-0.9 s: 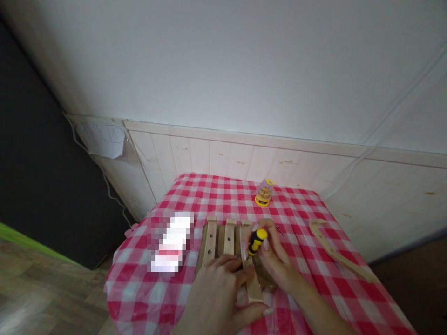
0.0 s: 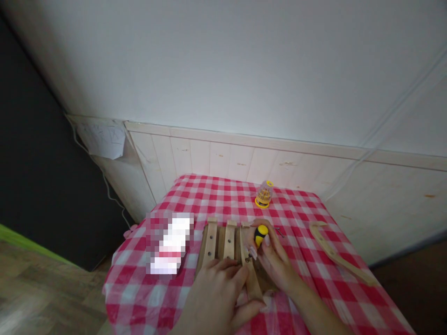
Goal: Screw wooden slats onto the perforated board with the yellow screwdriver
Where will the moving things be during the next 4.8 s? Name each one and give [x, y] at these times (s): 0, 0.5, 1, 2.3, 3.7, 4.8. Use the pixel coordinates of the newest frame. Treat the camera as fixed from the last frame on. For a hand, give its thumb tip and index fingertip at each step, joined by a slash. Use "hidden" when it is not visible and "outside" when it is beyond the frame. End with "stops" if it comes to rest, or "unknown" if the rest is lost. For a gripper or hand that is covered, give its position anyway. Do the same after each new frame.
right hand: [262, 234]/[251, 231] [264, 235]/[255, 236] [261, 235]/[251, 236] [263, 235]/[249, 239] [266, 242]/[246, 237] [269, 233]/[246, 245]

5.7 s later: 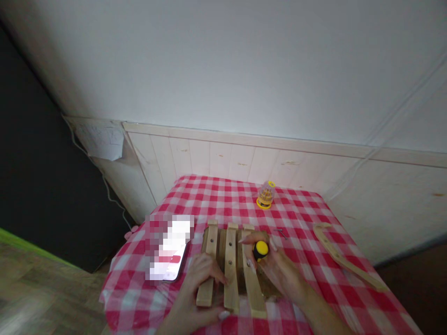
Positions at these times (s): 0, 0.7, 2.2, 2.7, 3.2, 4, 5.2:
right hand: [271, 240]/[246, 255] [263, 256]/[253, 247] [269, 248]/[249, 240] [264, 251]/[249, 246] [271, 240]/[243, 248] [267, 244]/[245, 239] [266, 247]/[248, 253]

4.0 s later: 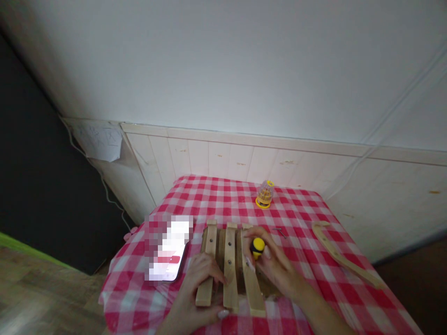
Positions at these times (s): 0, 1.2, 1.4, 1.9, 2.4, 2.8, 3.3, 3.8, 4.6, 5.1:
right hand: [265, 243]/[244, 239] [265, 246]/[247, 252] [262, 252]/[249, 249] [268, 236]/[241, 243] [259, 252]/[251, 247] [264, 241]/[243, 253] [261, 249]/[248, 246] [259, 251]/[246, 249] [262, 249]/[247, 249] [264, 248]/[241, 237]

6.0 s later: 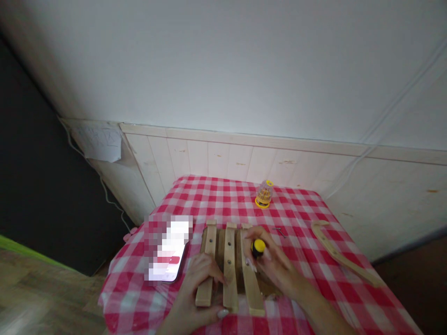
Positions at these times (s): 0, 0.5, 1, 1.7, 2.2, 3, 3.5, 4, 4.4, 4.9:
yellow and black screwdriver: [258, 248] [254, 255] [256, 252] [258, 250] [254, 255] [257, 249] [254, 257] [258, 248] [254, 253] [256, 254]
right hand: [263, 248]/[246, 245] [262, 254]/[249, 255] [264, 242]/[242, 255] [268, 238]/[239, 246] [260, 256]/[250, 254] [259, 250]/[250, 246] [260, 257]/[244, 259] [271, 241]/[241, 242] [260, 252]/[247, 252] [262, 240]/[237, 253]

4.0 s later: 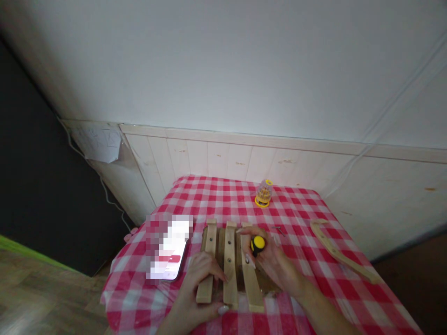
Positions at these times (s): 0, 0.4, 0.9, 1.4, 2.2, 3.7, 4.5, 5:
yellow and black screwdriver: [257, 246] [253, 251] [255, 251] [252, 255] [252, 253] [260, 247] [302, 224] [385, 262]
left hand: [229, 310]/[224, 285] [230, 311]/[225, 286] [230, 311]/[224, 286] [229, 313]/[224, 284] [227, 306]/[223, 286] [225, 313]/[220, 281] [227, 303]/[222, 282] [223, 298]/[220, 286]
right hand: [270, 239]/[240, 240] [260, 249]/[246, 250] [262, 238]/[237, 251] [258, 259]/[246, 251] [262, 244]/[248, 248] [248, 244]/[243, 240] [305, 200]/[297, 201] [351, 243]/[348, 237]

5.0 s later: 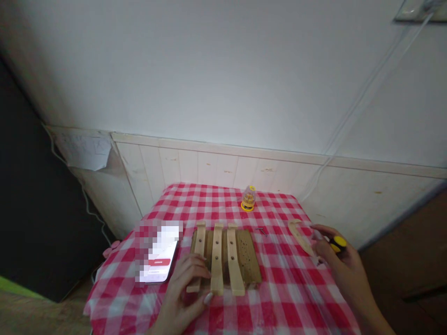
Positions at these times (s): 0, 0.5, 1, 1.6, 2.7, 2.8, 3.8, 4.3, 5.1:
yellow and black screwdriver: [334, 246] [346, 276] [335, 276] [272, 297] [277, 248] [277, 250] [274, 256] [269, 263] [274, 263]
curved wooden slat: [307, 247] [312, 253] [305, 251] [249, 257] [236, 255] stops
left hand: [211, 289]/[208, 281] [209, 294]/[210, 293] [216, 299]/[226, 301] [247, 296]/[247, 265] [228, 270]/[236, 261] [227, 271]/[235, 262] [216, 275]/[227, 259] [242, 311]/[238, 265] [230, 284]/[244, 267]
right hand: [311, 233]/[311, 230] [333, 265]/[323, 254] [336, 271]/[312, 256] [282, 276]/[255, 270] [271, 246]/[265, 239] [270, 248]/[264, 241] [267, 252]/[261, 246] [265, 262]/[257, 258] [268, 228]/[263, 226]

